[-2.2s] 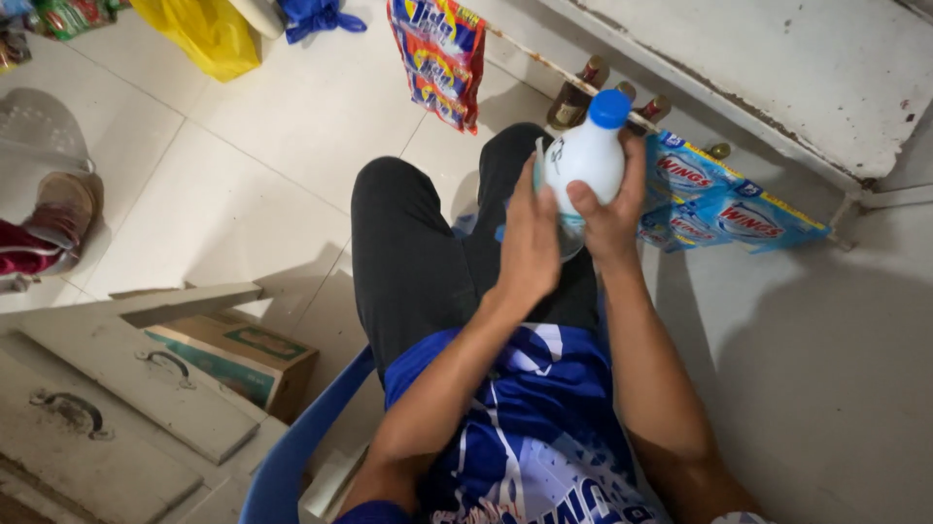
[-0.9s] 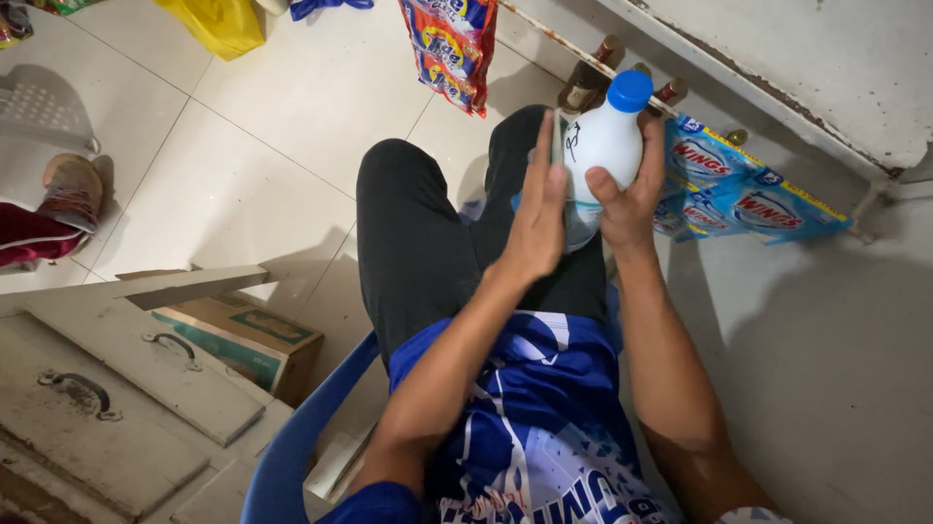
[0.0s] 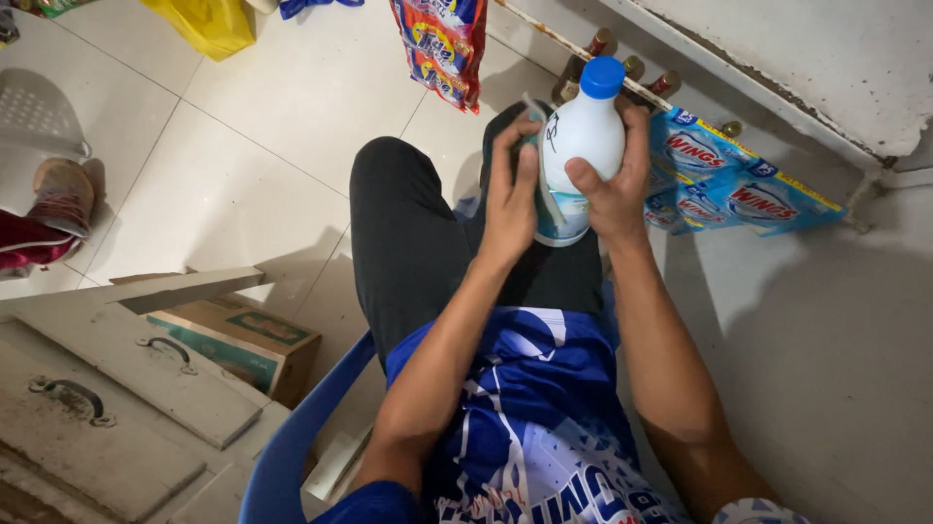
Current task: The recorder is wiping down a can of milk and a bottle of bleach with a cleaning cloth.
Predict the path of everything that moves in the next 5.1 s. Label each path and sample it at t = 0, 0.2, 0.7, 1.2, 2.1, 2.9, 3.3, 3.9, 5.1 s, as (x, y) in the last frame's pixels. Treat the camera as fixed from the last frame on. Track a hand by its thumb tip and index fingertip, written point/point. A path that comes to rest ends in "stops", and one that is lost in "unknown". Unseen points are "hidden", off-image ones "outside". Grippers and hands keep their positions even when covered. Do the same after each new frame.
white bleach bottle with blue cap: (582, 150) (587, 144) (587, 144) (583, 143) (586, 140) (588, 135) (585, 141) (597, 164) (607, 162)
teal and blue cleaning cloth: (541, 172) (542, 168) (543, 170) (541, 176) (537, 173) (535, 161) (545, 175) (568, 179) (576, 178)
left hand: (531, 151)/(539, 126) (546, 183)/(544, 125) (559, 206)/(542, 129) (569, 200)/(537, 122) (567, 187)/(532, 140) (566, 177)/(532, 126) (545, 171)/(537, 127) (556, 162)/(572, 117) (570, 187)/(570, 123)
right hand: (571, 164)/(607, 97) (580, 158)/(618, 90) (581, 157)/(617, 92) (580, 156)/(615, 91) (584, 152)/(618, 87) (586, 153)/(624, 92) (576, 162)/(618, 90) (596, 191)/(613, 115) (614, 183)/(640, 114)

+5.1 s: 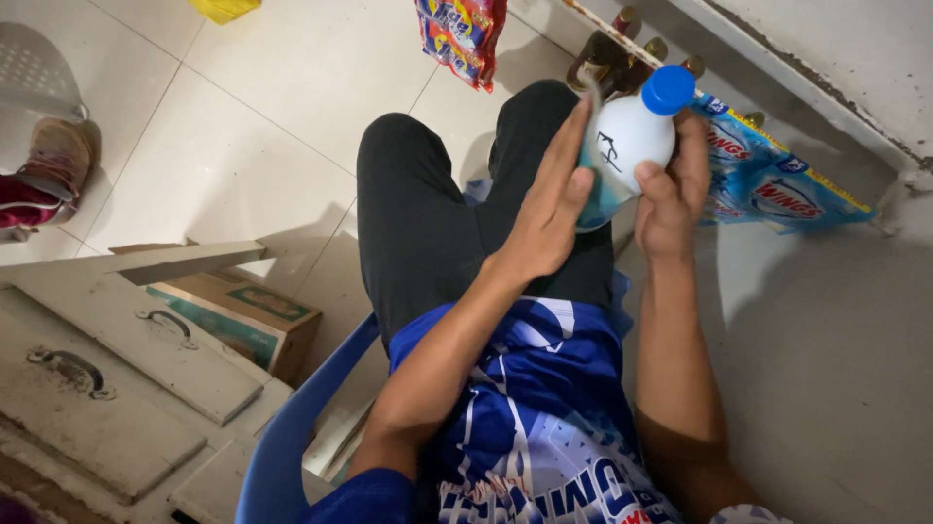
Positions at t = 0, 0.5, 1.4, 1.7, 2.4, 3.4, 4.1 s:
white bleach bottle with blue cap: (627, 147) (617, 148) (614, 156) (623, 150) (620, 158) (595, 159) (602, 157)
teal and blue cleaning cloth: (593, 163) (566, 180) (562, 184) (595, 147) (590, 152) (545, 182) (561, 175)
left hand: (586, 172)/(590, 104) (557, 183)/(567, 136) (555, 203)/(565, 141) (574, 173)/(595, 99) (580, 166)/(596, 101) (540, 164)/(564, 127) (550, 164)/(570, 114)
right hand: (633, 170)/(665, 97) (634, 155)/(664, 95) (623, 164)/(654, 95) (628, 152)/(641, 97) (630, 157)/(629, 109) (595, 160)/(626, 101) (638, 152)/(629, 100)

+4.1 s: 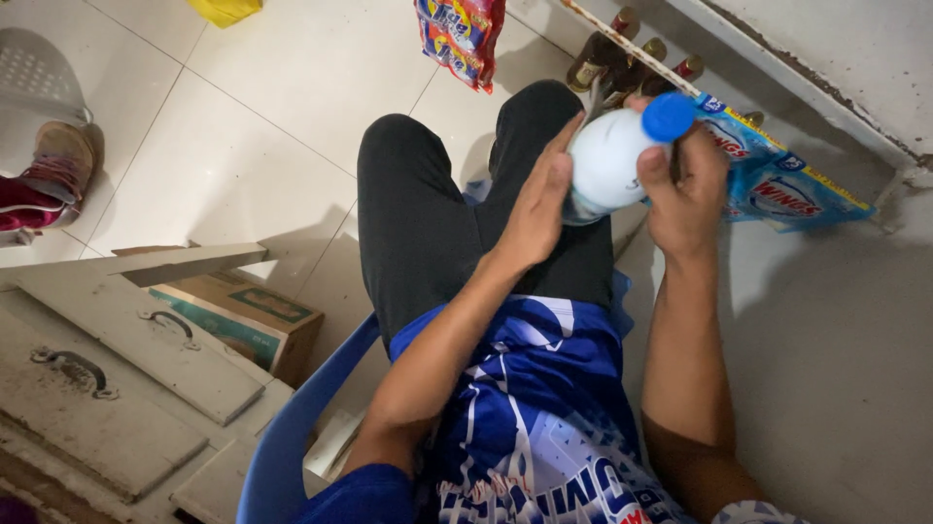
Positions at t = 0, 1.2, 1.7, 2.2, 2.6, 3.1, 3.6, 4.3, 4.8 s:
teal and blue cleaning cloth: (570, 178) (582, 179) (563, 179) (570, 192) (578, 188) (572, 198) (565, 191) (582, 179) (570, 190)
left hand: (560, 166)/(581, 117) (593, 229)/(583, 150) (554, 230)/(569, 147) (586, 228)/(577, 143) (603, 221)/(588, 131) (601, 233)/(575, 142) (591, 228)/(575, 136) (610, 225)/(589, 123) (578, 183)/(576, 130)
right hand: (650, 156)/(641, 105) (639, 167)/(656, 114) (632, 175)/(644, 118) (632, 174)/(646, 123) (638, 170)/(652, 118) (626, 179)/(639, 127) (636, 170)/(646, 118) (620, 169)/(650, 110) (607, 159)/(630, 111)

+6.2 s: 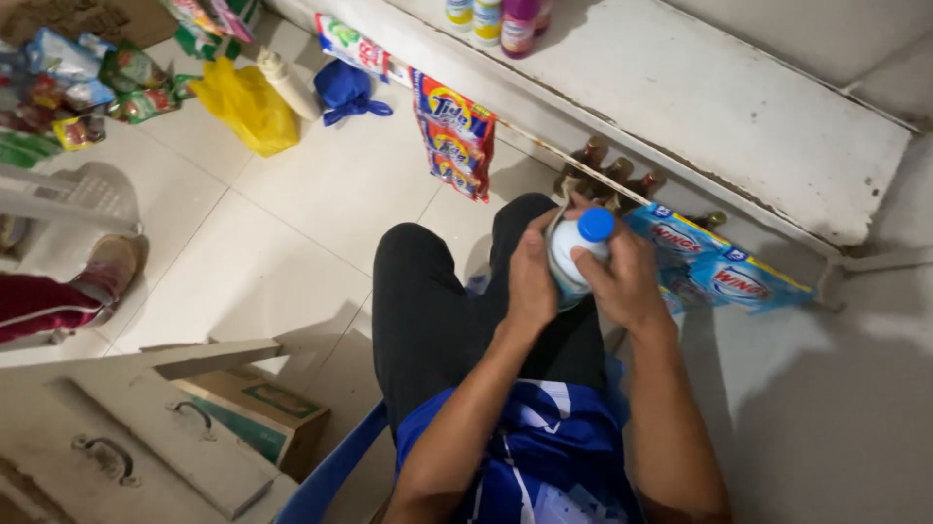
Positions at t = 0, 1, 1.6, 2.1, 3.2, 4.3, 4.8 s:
white bleach bottle with blue cap: (577, 253) (576, 272) (576, 250) (589, 248) (586, 264) (592, 279) (548, 292)
teal and blue cleaning cloth: (553, 250) (538, 277) (544, 271) (563, 257) (549, 295) (552, 296) (515, 312)
left hand: (524, 234)/(564, 217) (519, 250)/(559, 247) (522, 233)/(564, 226) (534, 232)/(575, 212) (520, 245)/(563, 230) (567, 318)/(549, 246) (519, 295)/(506, 255)
right hand: (561, 251)/(569, 221) (553, 272)/(568, 243) (570, 229)/(590, 206) (610, 231)/(594, 203) (560, 316)/(599, 255) (599, 300)/(589, 264) (562, 291)/(569, 263)

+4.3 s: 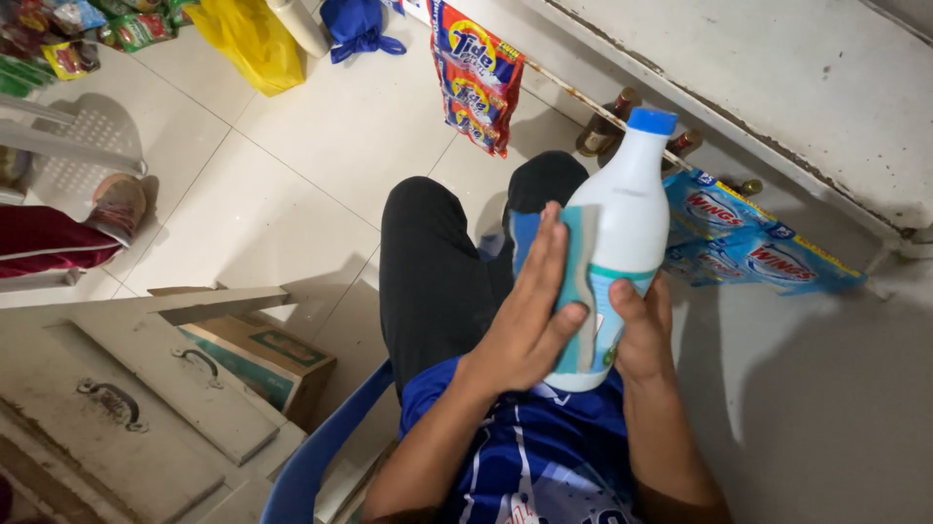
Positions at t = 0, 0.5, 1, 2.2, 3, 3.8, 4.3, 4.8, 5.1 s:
white bleach bottle with blue cap: (612, 255) (561, 268) (563, 278) (588, 259) (579, 268) (585, 266) (585, 268) (587, 258) (628, 241)
teal and blue cleaning cloth: (566, 279) (523, 290) (521, 300) (550, 300) (537, 293) (540, 301) (532, 320) (527, 330) (575, 299)
left hand: (581, 305)/(565, 221) (529, 274)/(517, 223) (530, 305)/(517, 230) (554, 298)/(531, 212) (542, 294)/(526, 212) (543, 298)/(526, 219) (535, 281)/(539, 216) (522, 268)/(555, 227) (586, 315)/(561, 232)
right hand: (618, 282)/(610, 237) (577, 270)/(587, 234) (555, 339)/(569, 246) (588, 303)/(591, 244) (582, 297)/(580, 252) (595, 286)/(585, 248) (601, 293)/(590, 248) (595, 295)/(594, 254) (642, 269)/(621, 241)

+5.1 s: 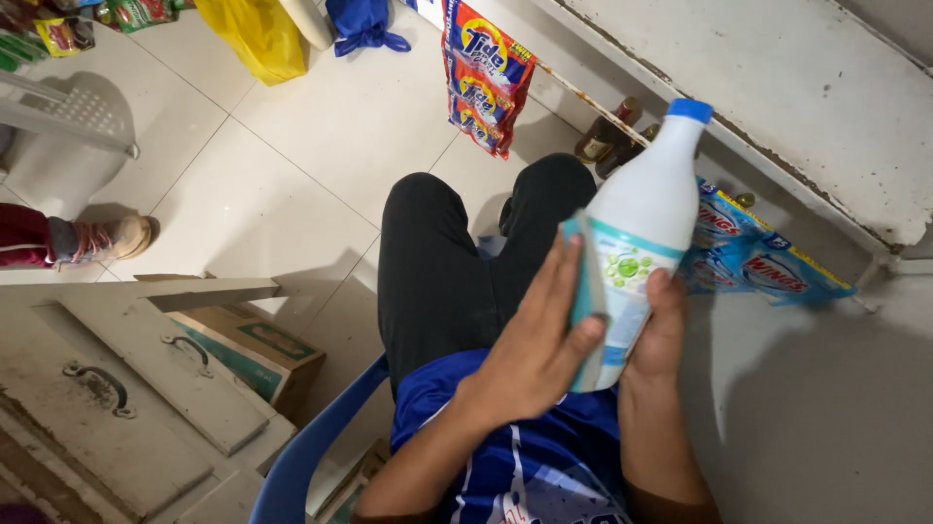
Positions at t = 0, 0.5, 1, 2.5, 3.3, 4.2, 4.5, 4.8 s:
white bleach bottle with blue cap: (636, 245) (635, 234) (594, 267) (601, 281) (577, 245) (593, 242) (591, 247) (590, 255)
teal and blue cleaning cloth: (583, 298) (614, 278) (554, 285) (541, 330) (550, 325) (584, 294) (587, 284) (584, 284)
left hand: (594, 314)/(572, 231) (629, 317)/(613, 231) (546, 247)/(572, 192) (526, 274)/(568, 237) (522, 278)/(535, 225) (604, 354)/(614, 276) (595, 319)/(594, 241) (570, 306)/(578, 226)
right hand: (649, 273)/(628, 244) (634, 280)/(627, 246) (585, 319)/(607, 260) (597, 346)/(617, 264) (560, 301)/(606, 230) (608, 294)/(602, 269) (593, 297)/(600, 269) (591, 298)/(595, 262)

